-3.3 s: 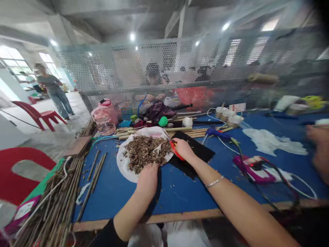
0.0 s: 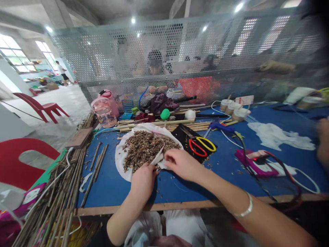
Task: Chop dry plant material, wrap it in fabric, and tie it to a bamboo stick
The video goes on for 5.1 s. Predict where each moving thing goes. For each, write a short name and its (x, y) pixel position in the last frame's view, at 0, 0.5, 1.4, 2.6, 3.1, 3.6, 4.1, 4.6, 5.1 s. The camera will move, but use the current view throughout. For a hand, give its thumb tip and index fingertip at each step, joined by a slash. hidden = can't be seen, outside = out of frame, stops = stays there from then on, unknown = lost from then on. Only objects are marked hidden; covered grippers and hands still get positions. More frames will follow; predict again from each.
round white fabric: (148, 151) (148, 151) (147, 151) (151, 158) (152, 156) (150, 155) (150, 154) stops
left hand: (156, 172)/(155, 174) (150, 151)/(152, 156) (150, 153)/(151, 159) (146, 121)/(144, 120) (142, 119)/(143, 120) (136, 121)/(136, 116) (149, 120)/(151, 118) (176, 143)/(177, 138) (155, 136)/(157, 137)
right hand: (164, 164)/(164, 163) (157, 183)/(155, 164) (163, 170)/(160, 172) (173, 138)/(174, 139) (174, 127)/(173, 128) (166, 127)/(166, 125) (177, 122)/(175, 121) (181, 141)/(180, 135) (184, 140)/(180, 133)

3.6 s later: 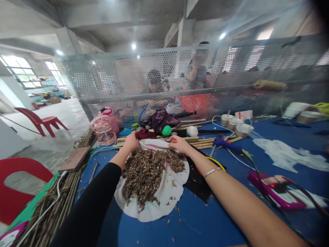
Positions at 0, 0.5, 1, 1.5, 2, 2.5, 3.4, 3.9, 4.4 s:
scissors with red and yellow handles: (210, 163) (210, 163) (210, 163) (210, 163) (210, 163) (210, 163) (198, 162) (194, 171) (168, 177)
left hand: (137, 139)/(137, 133) (150, 139)/(152, 136) (180, 164)/(181, 157) (157, 158)/(159, 158) (171, 158)/(171, 159) (164, 155)/(164, 158) unknown
right hand: (169, 145)/(168, 143) (180, 140)/(178, 139) (186, 162)/(184, 155) (189, 160)/(184, 152) (188, 162)/(182, 153) (188, 162)/(182, 156) (199, 167)/(201, 156) (184, 169)/(179, 155) (161, 189)/(161, 166)

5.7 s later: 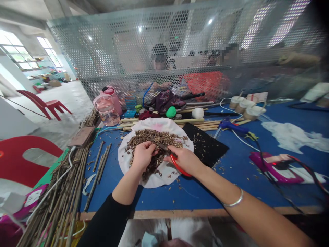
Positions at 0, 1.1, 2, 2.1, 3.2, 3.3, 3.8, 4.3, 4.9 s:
scissors with red and yellow handles: (172, 156) (173, 155) (172, 155) (172, 152) (172, 153) (172, 153) (171, 156) (192, 144) (197, 140)
left hand: (158, 144)/(155, 149) (161, 143)/(159, 147) (163, 144)/(161, 146) (161, 143)/(160, 145) (160, 146)/(160, 146) (159, 146)/(161, 146) (158, 147)/(160, 150) (153, 144)/(155, 147) (170, 133)/(169, 134)
right hand: (165, 158)/(167, 153) (164, 155)/(166, 151) (164, 154)/(167, 150) (164, 154)/(167, 146) (163, 157)/(167, 145) (163, 157)/(167, 145) (164, 157)/(166, 150) (180, 141)/(182, 134) (184, 138)/(185, 130)

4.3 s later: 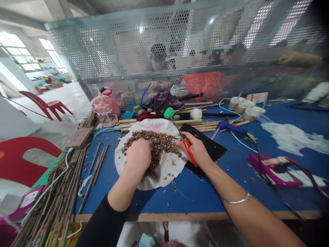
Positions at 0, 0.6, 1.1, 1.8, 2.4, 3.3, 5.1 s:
scissors with red and yellow handles: (186, 145) (189, 143) (170, 152) (168, 155) (169, 155) (175, 150) (166, 155)
pile of dry brown plant material: (152, 148) (151, 150) (151, 149) (147, 149) (146, 149) (149, 150) (145, 148)
left hand: (148, 146)/(151, 149) (166, 135)/(165, 136) (153, 139)/(153, 140) (157, 145)/(155, 144) (157, 147)/(156, 145) (144, 144)/(140, 137) (156, 146)/(153, 146)
right hand: (175, 142)/(178, 136) (179, 140)/(180, 132) (163, 155)/(165, 144) (158, 161)/(162, 146) (159, 161)/(163, 146) (165, 153)/(168, 141) (156, 164)/(159, 146)

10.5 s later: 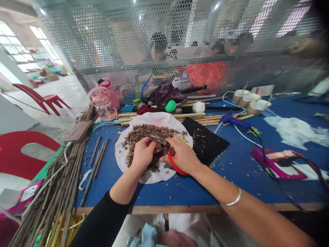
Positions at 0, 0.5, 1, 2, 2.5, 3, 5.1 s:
scissors with red and yellow handles: (170, 150) (169, 152) (174, 145) (200, 130) (190, 136) (194, 133) (170, 148)
left hand: (159, 141)/(160, 140) (159, 142)/(160, 143) (150, 141)/(147, 129) (186, 134)/(185, 133) (152, 136)/(154, 133) (169, 135)/(170, 136) unknown
right hand: (159, 157)/(164, 143) (160, 156)/(164, 147) (165, 148)/(170, 138) (200, 131)/(199, 126) (184, 133)/(186, 129) (187, 131)/(190, 126) (161, 156)/(165, 140)

